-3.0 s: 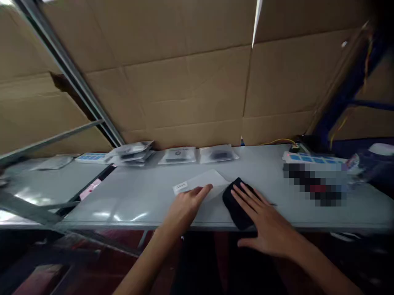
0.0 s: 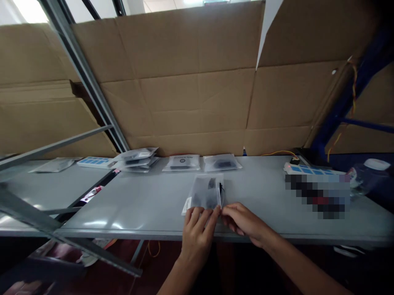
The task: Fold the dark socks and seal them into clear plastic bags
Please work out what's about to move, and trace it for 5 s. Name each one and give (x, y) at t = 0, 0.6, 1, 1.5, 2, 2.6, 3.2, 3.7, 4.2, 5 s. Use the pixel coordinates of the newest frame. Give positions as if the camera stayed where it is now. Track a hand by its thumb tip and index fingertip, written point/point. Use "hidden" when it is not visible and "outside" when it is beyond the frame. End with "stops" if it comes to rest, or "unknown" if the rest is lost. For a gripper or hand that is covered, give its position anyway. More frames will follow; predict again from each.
navy sock: (207, 195) (208, 197) (205, 192) (184, 194) (166, 195) (156, 194) stops
clear plastic bag with label: (205, 194) (206, 198) (203, 192) (182, 195) (163, 197) (153, 196) stops
navy sock: (222, 164) (222, 164) (222, 164) (222, 164) (237, 174) (226, 186) (211, 180) (221, 189) (241, 191) (277, 195)
clear plastic bag with label: (222, 163) (222, 163) (222, 163) (222, 163) (239, 179) (227, 191) (214, 184) (223, 191) (225, 182) (192, 202)
left hand: (215, 217)/(221, 210) (218, 223)/(225, 220) (189, 220)/(197, 214) unknown
right hand: (219, 210)/(225, 223) (221, 187)/(224, 194) (228, 182)/(231, 187) (232, 162)/(234, 166) (243, 157)/(242, 162) (229, 166)/(233, 173) (228, 182)/(233, 188) (221, 185)/(225, 185) unknown

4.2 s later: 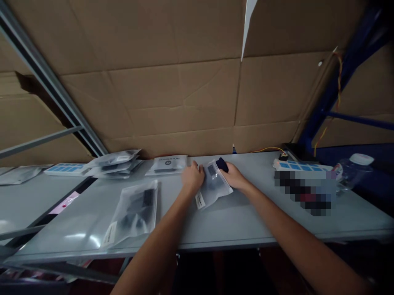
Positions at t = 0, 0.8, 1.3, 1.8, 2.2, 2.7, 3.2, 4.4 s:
navy sock: (230, 194) (268, 197) (249, 202) (250, 198) (232, 200) (229, 191) (222, 188) (230, 190)
clear plastic bag with label: (212, 184) (173, 214) (164, 203) (169, 205) stops
left hand: (200, 165)/(197, 166) (172, 191)/(176, 184) (186, 206)/(191, 196) (220, 194)/(221, 175) (195, 208)/(197, 198) (194, 171)/(194, 171) (199, 192)/(194, 193) (198, 172)/(196, 168)

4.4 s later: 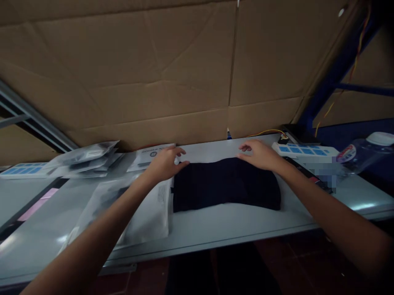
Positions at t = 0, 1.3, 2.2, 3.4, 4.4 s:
navy sock: (225, 184) (244, 190) (227, 186) (278, 215) (197, 205)
clear plastic bag with label: (150, 213) (150, 213) (150, 213) (194, 205) (177, 201)
left hand: (189, 166)/(186, 161) (221, 181)/(210, 176) (260, 190)/(249, 186) (190, 220)/(208, 213) (186, 223)/(203, 199)
right hand: (237, 159)/(239, 156) (279, 190)/(278, 193) (281, 189)/(280, 193) (282, 221)/(271, 194) (196, 212)/(179, 197)

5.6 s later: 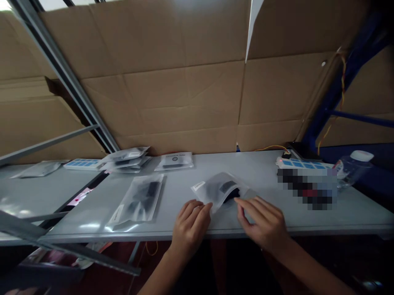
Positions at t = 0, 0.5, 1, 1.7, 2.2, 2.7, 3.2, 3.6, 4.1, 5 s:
navy sock: (222, 191) (222, 194) (215, 194) (130, 169) (135, 180) (139, 191) stops
clear plastic bag with label: (217, 192) (217, 195) (213, 198) (130, 167) (132, 194) stops
black sock: (175, 163) (175, 163) (175, 163) (175, 163) (175, 163) (194, 180) (215, 198) (214, 204) (207, 189) (221, 191)
clear plastic bag with logo: (175, 161) (175, 161) (175, 161) (175, 161) (175, 161) (203, 162) (215, 197) (213, 203) (206, 187) (215, 195)
left hand: (206, 215)/(214, 207) (227, 225)/(237, 212) (226, 232)/(236, 221) (127, 190)/(137, 163) (170, 172)/(169, 166) (215, 171)/(212, 170) (223, 169)/(225, 169) (221, 171)/(220, 176) (204, 161)/(204, 167) (215, 164)/(215, 166)
right hand: (237, 207)/(231, 204) (229, 200)/(234, 213) (225, 171)/(227, 177) (225, 173)/(222, 177) (223, 174)/(222, 180) (225, 168)/(224, 176) (225, 170)/(229, 178) (225, 172)/(230, 180) (219, 177)/(221, 181) (216, 186)/(217, 188)

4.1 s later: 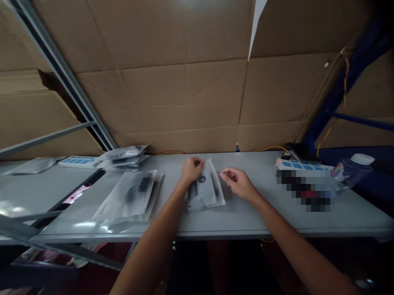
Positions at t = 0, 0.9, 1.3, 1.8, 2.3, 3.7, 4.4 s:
black sock: (206, 188) (220, 189) (244, 175) (265, 191) (249, 188) (247, 192) (234, 187)
clear plastic bag with logo: (205, 187) (214, 195) (193, 188) (173, 190) (169, 189) stops
left hand: (204, 161)/(203, 167) (214, 164)/(214, 166) (195, 159)/(195, 161) (193, 200)/(204, 190) (213, 187)/(216, 185) (204, 200)/(206, 197) (207, 191)/(203, 190)
right hand: (219, 177)/(220, 182) (215, 186)/(217, 188) (246, 169)/(245, 167) (267, 183)/(277, 184) (223, 179)/(226, 188) (261, 173)/(261, 176) (248, 191)/(252, 190)

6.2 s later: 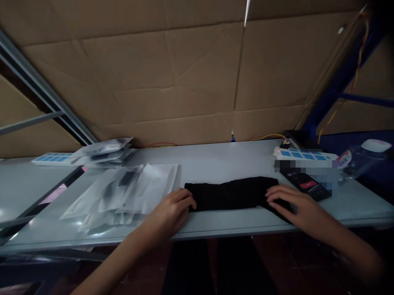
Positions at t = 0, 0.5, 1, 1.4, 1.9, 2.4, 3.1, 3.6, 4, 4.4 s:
black sock: (233, 194) (237, 195) (254, 196) (234, 188) (251, 195) (238, 215) (258, 210) (198, 210) (188, 192) (195, 192)
clear plastic bag with logo: (155, 187) (155, 187) (155, 187) (155, 187) (155, 187) (162, 186) (194, 191) (191, 186) (185, 191) (186, 190)
left hand: (187, 206)/(195, 208) (188, 184)/(184, 187) (239, 184)/(228, 182) (218, 173)/(212, 177) (246, 191)/(238, 189) (169, 194)/(171, 196) (184, 209)/(198, 196) (178, 210)/(201, 185) (178, 207)/(201, 182) (182, 210)/(203, 186)
right hand: (273, 202)/(270, 201) (290, 195)/(288, 192) (288, 194)/(286, 193) (289, 194)/(286, 193) (285, 197)/(280, 191) (243, 251)/(231, 205) (248, 216)/(241, 194) (205, 200)/(190, 192) (186, 192)/(181, 188) (197, 186)/(189, 185)

